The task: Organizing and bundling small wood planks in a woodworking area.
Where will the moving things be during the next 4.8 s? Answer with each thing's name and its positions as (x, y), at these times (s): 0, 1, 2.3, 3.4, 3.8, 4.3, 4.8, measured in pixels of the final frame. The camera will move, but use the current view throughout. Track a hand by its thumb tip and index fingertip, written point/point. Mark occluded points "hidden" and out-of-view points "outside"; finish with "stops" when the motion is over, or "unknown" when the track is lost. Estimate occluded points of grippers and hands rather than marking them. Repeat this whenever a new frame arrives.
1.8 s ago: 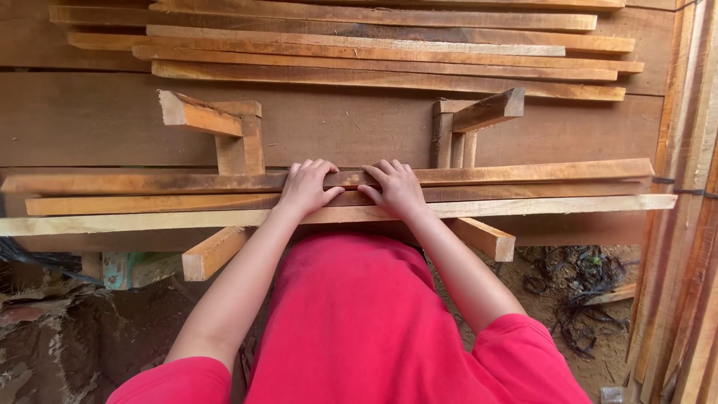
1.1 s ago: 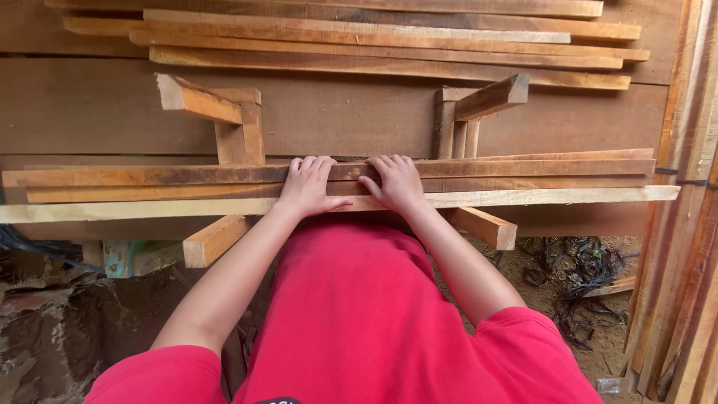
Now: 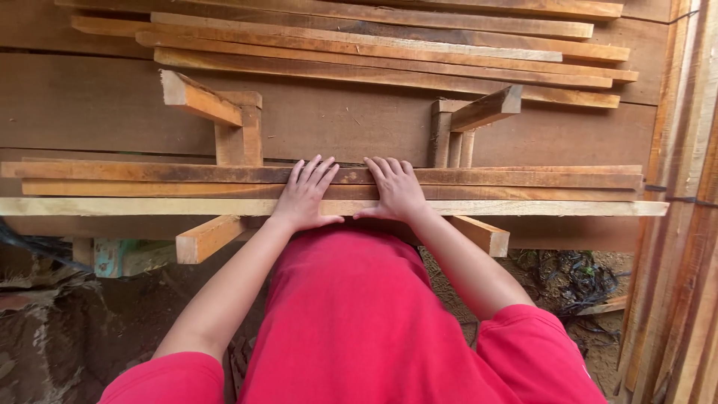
left hand: (341, 222)/(337, 165) (273, 169)/(291, 185) (254, 165)/(265, 201) (275, 180)/(282, 185) (278, 179)/(286, 185) (345, 203)/(342, 199) (374, 175)/(361, 167)
right hand: (355, 217)/(366, 158) (339, 184)/(368, 173) (342, 181)/(370, 182) (372, 220)/(374, 168) (373, 218)/(374, 167) (373, 219)/(373, 164) (383, 219)/(394, 170)

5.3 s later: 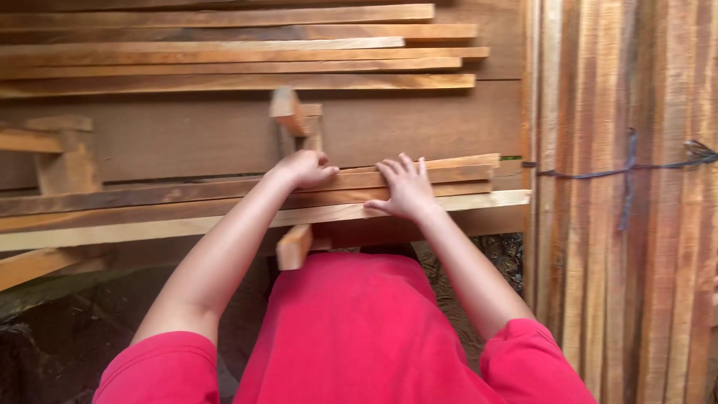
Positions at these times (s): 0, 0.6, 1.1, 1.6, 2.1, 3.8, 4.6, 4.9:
bunch of long wooden slats: (174, 209) (205, 217) (222, 216) (243, 218) (244, 216) (213, 219) (211, 214) (237, 226)
left hand: (337, 172)/(326, 165) (413, 200)/(383, 174) (429, 196)/(410, 171) (432, 197)/(414, 169) (434, 207)/(429, 176) (441, 210)/(431, 174) stops
right hand: (368, 202)/(375, 159) (501, 180)/(512, 172) (513, 186)/(508, 178) (496, 183)/(488, 188) (488, 193)/(486, 199) (451, 222)/(452, 211) (458, 225)/(460, 214) (481, 216)/(489, 191)

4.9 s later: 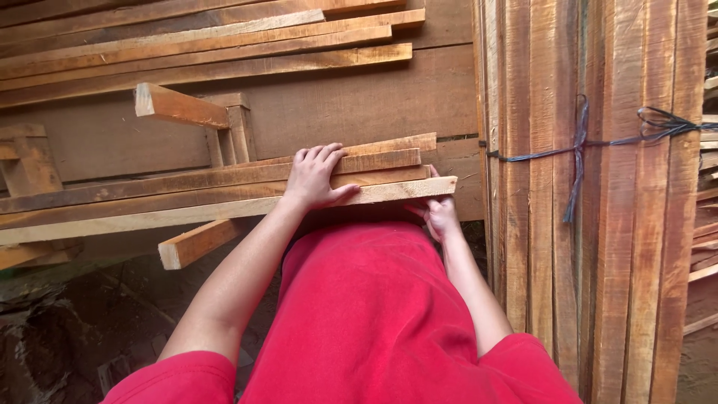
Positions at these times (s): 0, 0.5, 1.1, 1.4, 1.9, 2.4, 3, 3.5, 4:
left hand: (358, 186)/(347, 150) (355, 171)/(347, 151) (356, 168)/(345, 150) (354, 168)/(345, 150) (354, 167)/(345, 148) (357, 167)/(345, 148) (359, 169)/(348, 148) stops
right hand: (423, 192)/(433, 164) (452, 148)/(439, 145) (426, 146)/(427, 146) (424, 160)/(421, 160) (426, 161)/(415, 160) (424, 164)/(420, 159) (439, 124)/(435, 124) (428, 131)/(422, 129) (427, 126)/(423, 124)

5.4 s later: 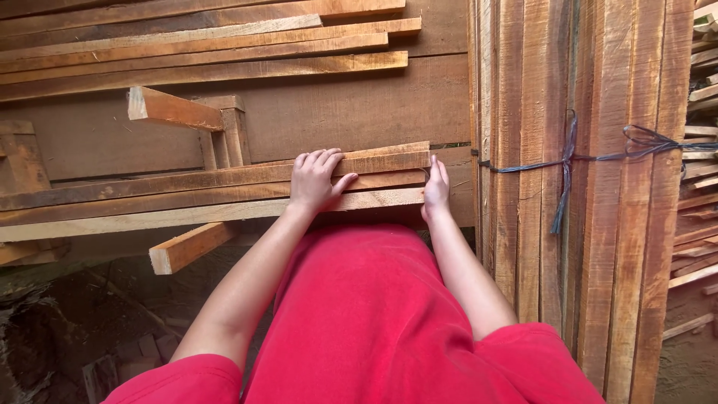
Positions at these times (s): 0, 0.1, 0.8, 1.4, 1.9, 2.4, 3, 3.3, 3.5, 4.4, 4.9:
bunch of long wooden slats: (123, 203) (123, 201) (122, 207) (127, 203) (129, 205) (125, 201) (138, 190) (138, 190) (138, 190) (115, 198) (121, 180)
left hand: (355, 176)/(343, 156) (355, 174)/(343, 156) (353, 174)/(341, 154) (346, 176)/(336, 155) (313, 182)/(292, 164) (311, 177)/(291, 155) (268, 140)/(265, 126) (160, 145)/(159, 140) (136, 167)/(133, 163) (73, 205)/(125, 218) (82, 175)/(139, 185)
right hand: (435, 160)/(430, 159) (434, 165)/(426, 160) (441, 160)/(433, 151) (422, 140)/(419, 134) (420, 138)/(419, 138) (416, 139)/(422, 130) (331, 157)/(332, 143) (220, 170)/(217, 161) (150, 172)/(165, 159) (111, 215)/(122, 166) (92, 161)/(145, 163)

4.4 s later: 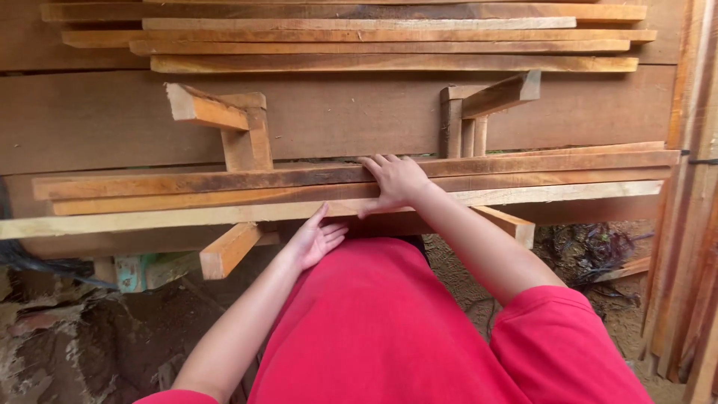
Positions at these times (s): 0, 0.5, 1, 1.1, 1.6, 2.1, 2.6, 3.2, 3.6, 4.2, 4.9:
bunch of long wooden slats: (350, 192) (345, 175) (349, 154) (346, 155) (346, 154) (344, 156) (345, 156) (347, 155) (348, 154) (341, 161) (351, 148)
left hand: (326, 196)/(333, 214) (315, 165)/(344, 181) (319, 142)/(328, 152) (315, 141)/(323, 150) (297, 141)/(315, 150) (298, 146)/(315, 151) (311, 149)/(323, 155) (347, 185)/(335, 121) (343, 183)/(339, 122) (328, 176)/(342, 135) (338, 183)/(336, 121)
right hand: (361, 209)/(363, 159) (346, 151)/(369, 158) (343, 135)/(368, 132) (343, 135)/(367, 131) (345, 138)/(370, 134) (364, 187)/(350, 121) (379, 187)/(364, 122) (379, 183)/(364, 121) (360, 172)/(364, 121) (327, 137)/(358, 139) (381, 182)/(366, 119)

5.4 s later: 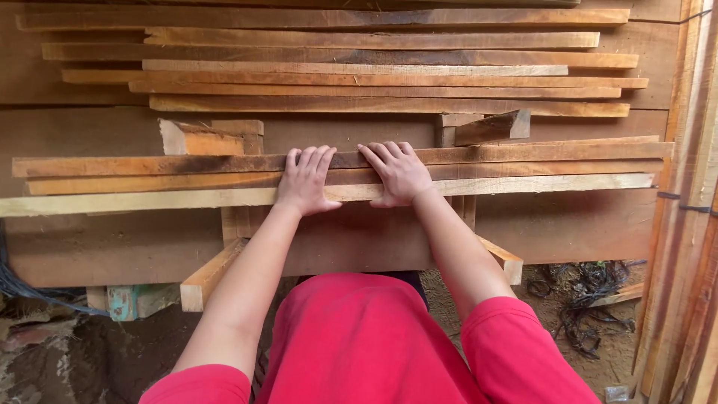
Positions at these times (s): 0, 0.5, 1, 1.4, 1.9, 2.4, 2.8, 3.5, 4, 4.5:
bunch of long wooden slats: (342, 176) (343, 165) (343, 156) (325, 135) stops
left hand: (337, 204)/(333, 147) (334, 202)/(329, 144) (339, 190)/(325, 166) (249, 176)/(250, 174) (67, 242)/(73, 233) (37, 251)/(40, 247) (29, 239)/(21, 236) (97, 245)/(98, 242) (48, 240)/(46, 234) (48, 238)/(48, 237)
right hand: (376, 205)/(363, 146) (370, 204)/(362, 142) (363, 202)/(356, 139) (253, 193)/(255, 189) (57, 216)/(55, 203) (25, 252)/(29, 243) (45, 230)/(51, 224) (42, 206)/(64, 204) (43, 216)/(48, 211) (50, 225)/(57, 223)

